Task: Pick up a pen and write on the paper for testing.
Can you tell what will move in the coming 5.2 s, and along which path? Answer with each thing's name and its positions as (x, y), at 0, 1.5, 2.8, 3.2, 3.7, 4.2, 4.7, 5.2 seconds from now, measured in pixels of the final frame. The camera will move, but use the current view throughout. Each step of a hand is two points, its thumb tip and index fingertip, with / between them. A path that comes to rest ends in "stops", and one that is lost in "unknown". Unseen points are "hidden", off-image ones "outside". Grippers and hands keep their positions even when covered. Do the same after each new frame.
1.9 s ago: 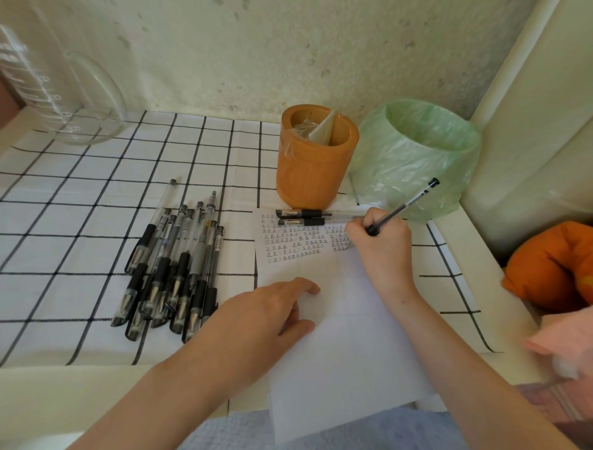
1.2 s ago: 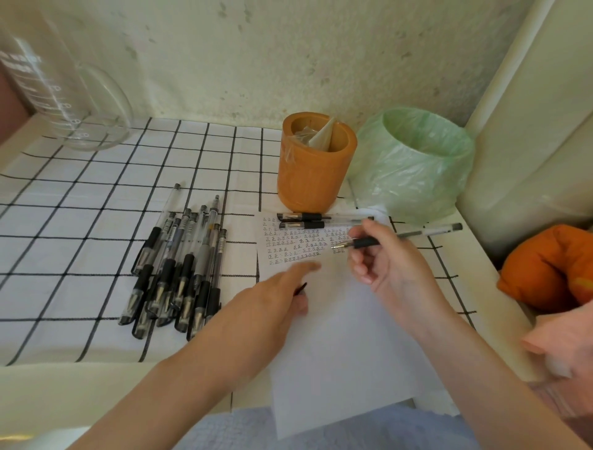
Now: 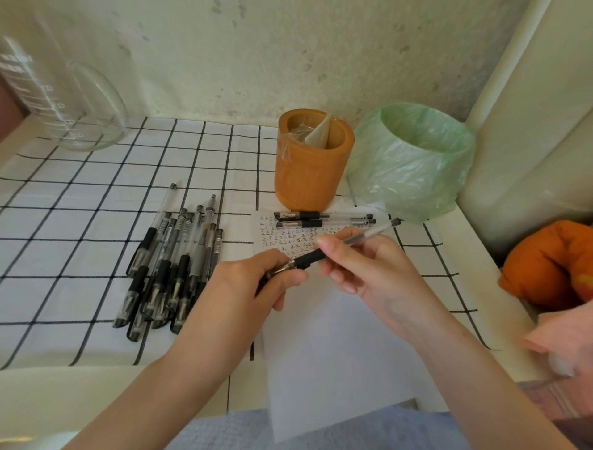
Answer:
clear gel pen with black grip: (334, 249) (316, 228) stops
clear gel pen with black grip: (216, 252) (231, 248) (336, 236) (418, 213) (401, 220) stops
left hand: (310, 275)/(288, 297) (230, 278)/(213, 279) (318, 268)/(331, 263) (323, 304)/(325, 266) (326, 328)/(330, 268) (323, 326)/(327, 270) stops
right hand: (320, 243)/(315, 254) (335, 225)/(319, 228) (313, 228)/(310, 248) (382, 196)/(381, 205) (352, 208)/(366, 239) (360, 219)/(372, 241) (360, 221)/(379, 239) (359, 224)/(380, 240)

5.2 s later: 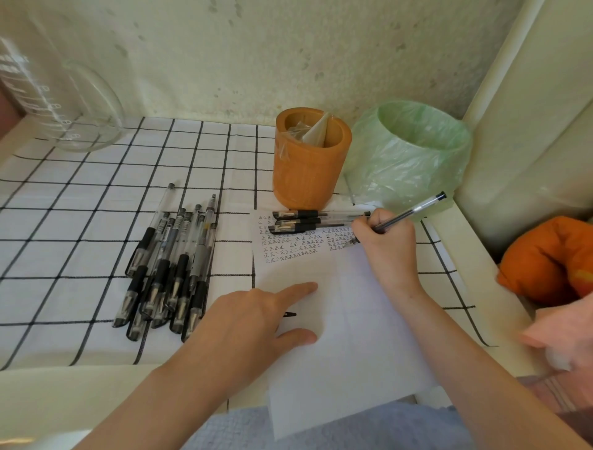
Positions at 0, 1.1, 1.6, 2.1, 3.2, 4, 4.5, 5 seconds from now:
clear gel pen with black grip: (396, 219) (395, 219) (397, 217) (397, 217) (346, 243) (328, 238) (327, 215) (327, 215)
clear gel pen with black grip: (200, 292) (200, 292) (200, 292) (200, 292) (200, 292) hidden hidden (240, 246)
left hand: (321, 324)/(324, 268) (321, 324)/(324, 268) (322, 323)/(326, 267) (321, 324)/(325, 268) (311, 273)/(311, 247) (293, 249)/(272, 282) (207, 310)/(215, 275) (223, 283)/(219, 272)
right hand: (357, 222)/(378, 237) (356, 224)/(374, 238) (358, 223)/(378, 237) (360, 225)/(378, 237) (301, 245)/(304, 254) (317, 223)/(303, 245) (331, 226)/(317, 231) (331, 228)/(314, 229)

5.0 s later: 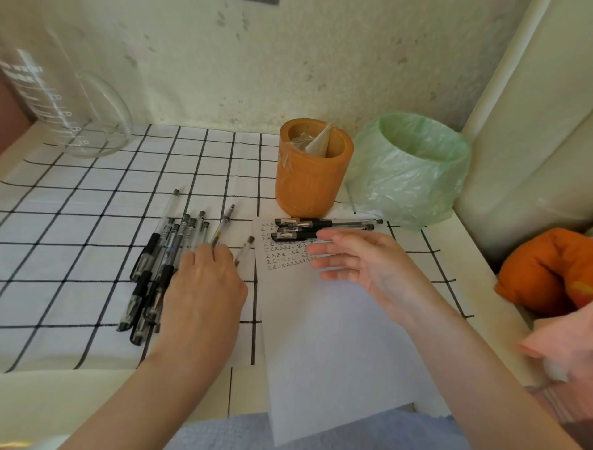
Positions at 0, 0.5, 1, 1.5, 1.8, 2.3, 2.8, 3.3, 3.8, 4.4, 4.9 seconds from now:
clear gel pen with black grip: (243, 252) (311, 251) (327, 250) (397, 212) (410, 221) (403, 230) stops
left hand: (225, 289)/(222, 279) (300, 271)/(303, 274) (305, 266)/(321, 276) (316, 292)/(312, 283) (334, 334)/(332, 276) stops
right hand: (333, 237)/(315, 237) (318, 223)/(303, 239) (313, 245)/(307, 257) (392, 203)/(361, 204) (379, 206)/(374, 226) (359, 219)/(372, 248) (362, 226)/(375, 251) (364, 228)/(377, 249) stops

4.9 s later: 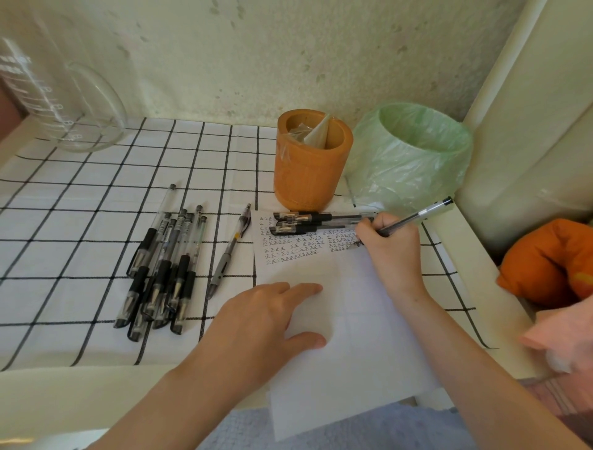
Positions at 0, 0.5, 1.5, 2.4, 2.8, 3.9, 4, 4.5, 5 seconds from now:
clear gel pen with black grip: (402, 222) (401, 221) (380, 227) (341, 249) (331, 255) (320, 236) stops
gray retractable pen: (231, 250) (231, 250) (231, 250) (231, 250) (231, 250) (239, 223) (255, 216) (365, 245) (386, 251)
left hand: (331, 326)/(328, 267) (331, 325)/(328, 267) (306, 269)/(277, 186) (307, 276)/(296, 295) (299, 280)/(291, 298) (213, 276)/(217, 254) (240, 252)/(239, 236) (301, 266)/(308, 268) (302, 290)/(309, 289)
right hand: (361, 225)/(373, 244) (363, 226)/(378, 241) (339, 230)/(342, 236) (313, 265)/(307, 265) (303, 270)/(299, 273) (336, 230)/(316, 241) (335, 222)/(313, 231) (397, 179)/(373, 204) (403, 175)/(371, 192)

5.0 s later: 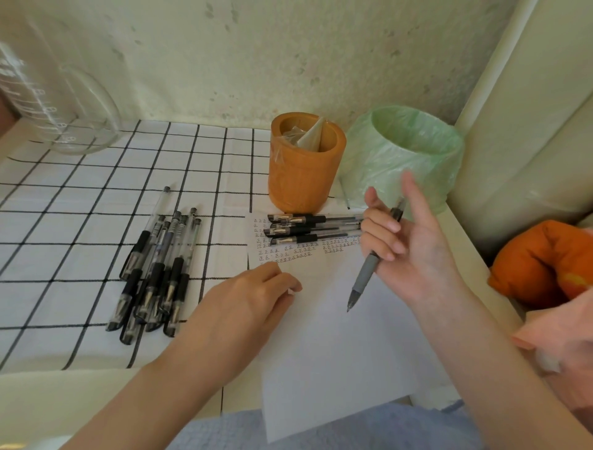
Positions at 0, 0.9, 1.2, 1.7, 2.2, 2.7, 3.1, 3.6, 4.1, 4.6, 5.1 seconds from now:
gray retractable pen: (377, 252) (379, 213) (397, 220) (404, 221) (398, 219) stops
left hand: (295, 292)/(303, 291) (323, 345)/(320, 269) stops
right hand: (394, 177)/(364, 194) (372, 199)/(349, 193) (356, 204)/(372, 225) (355, 206)/(359, 233) (357, 223)/(375, 241) (356, 222)/(378, 240) (358, 222)/(380, 239) (358, 225)/(383, 239) stops

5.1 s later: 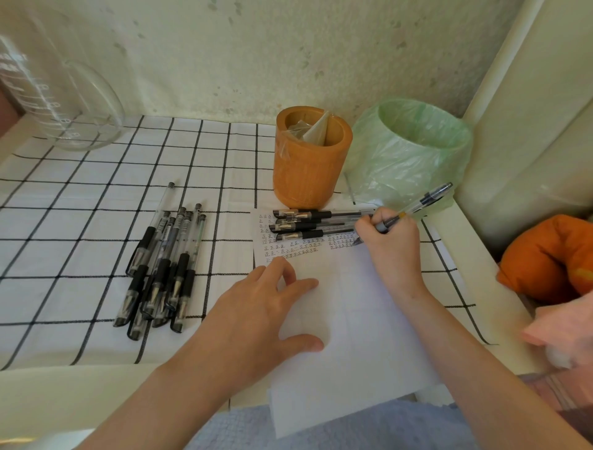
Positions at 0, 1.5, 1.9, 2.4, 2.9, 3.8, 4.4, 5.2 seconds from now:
gray retractable pen: (403, 213) (407, 214) (404, 215) (402, 215) (404, 214) (406, 214) (407, 215) (396, 230)
left hand: (332, 337)/(329, 263) (332, 336)/(329, 261) (332, 336)/(329, 261) (332, 336)/(328, 262) (331, 336)/(328, 261) (331, 335)/(328, 261) (332, 336)/(329, 262) (329, 322)/(330, 258)
right hand: (363, 222)/(387, 234) (360, 211)/(372, 239) (364, 217)/(387, 235) (363, 221)/(385, 235) (364, 218)/(383, 235) (367, 220)/(386, 235) (366, 218)/(383, 240) (398, 180)/(373, 187)

